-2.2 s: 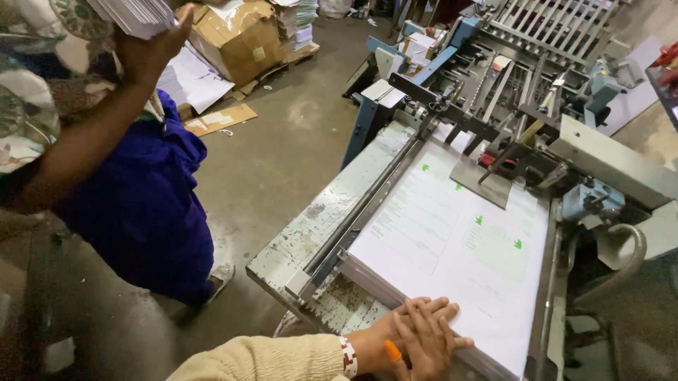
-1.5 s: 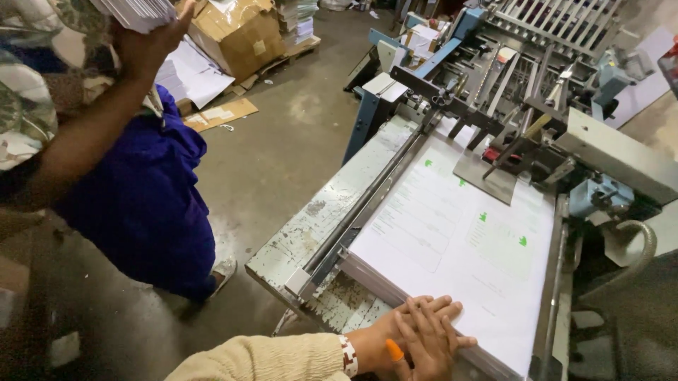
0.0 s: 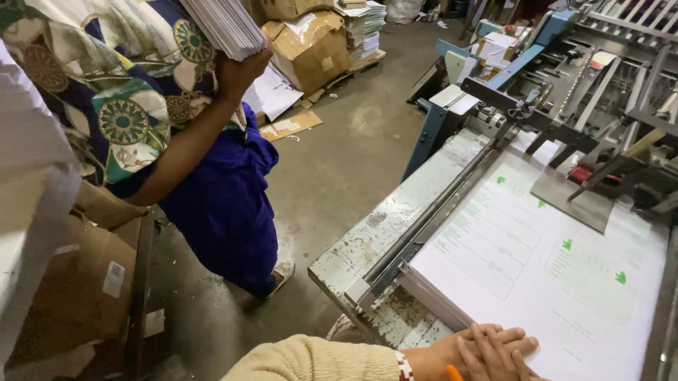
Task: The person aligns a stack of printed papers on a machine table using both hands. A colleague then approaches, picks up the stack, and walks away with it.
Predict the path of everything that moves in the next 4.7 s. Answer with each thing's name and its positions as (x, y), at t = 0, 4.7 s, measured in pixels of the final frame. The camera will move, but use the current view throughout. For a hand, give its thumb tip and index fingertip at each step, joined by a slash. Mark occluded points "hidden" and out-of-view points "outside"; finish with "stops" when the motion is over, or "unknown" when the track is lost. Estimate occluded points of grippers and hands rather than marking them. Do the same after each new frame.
stack of printed papers: (540, 270) (523, 264)
left hand: (494, 358)/(527, 356) outside/(517, 368)
right hand: (505, 357)/(514, 338) (535, 360)/(534, 345)

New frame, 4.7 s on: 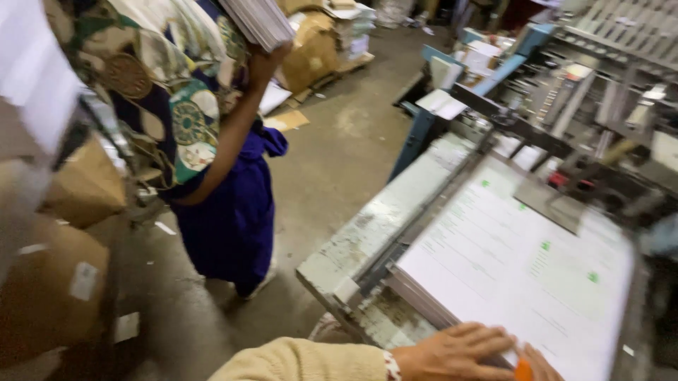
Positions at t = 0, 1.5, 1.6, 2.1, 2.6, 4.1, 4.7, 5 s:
left hand: outside/(512, 373) (428, 303)/(470, 289) (437, 309)/(469, 290) (452, 317)/(467, 289) (460, 350)/(496, 322) (464, 356)/(506, 337) (471, 351)/(507, 334) (473, 355)/(512, 342)
right hand: (526, 364)/(524, 348) outside/(534, 346) outside/(534, 347) outside/(533, 347) outside/(534, 347) outside/(534, 348) stops

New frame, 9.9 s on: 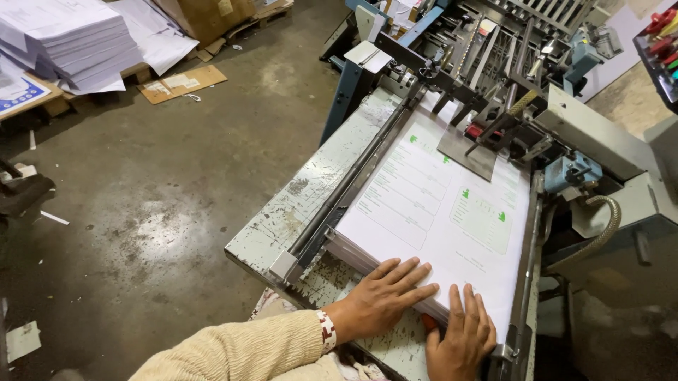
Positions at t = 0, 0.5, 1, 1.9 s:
right hand: (438, 334)/(452, 289) (419, 329)/(445, 292) (479, 323)/(524, 290) (503, 319)/(540, 300)

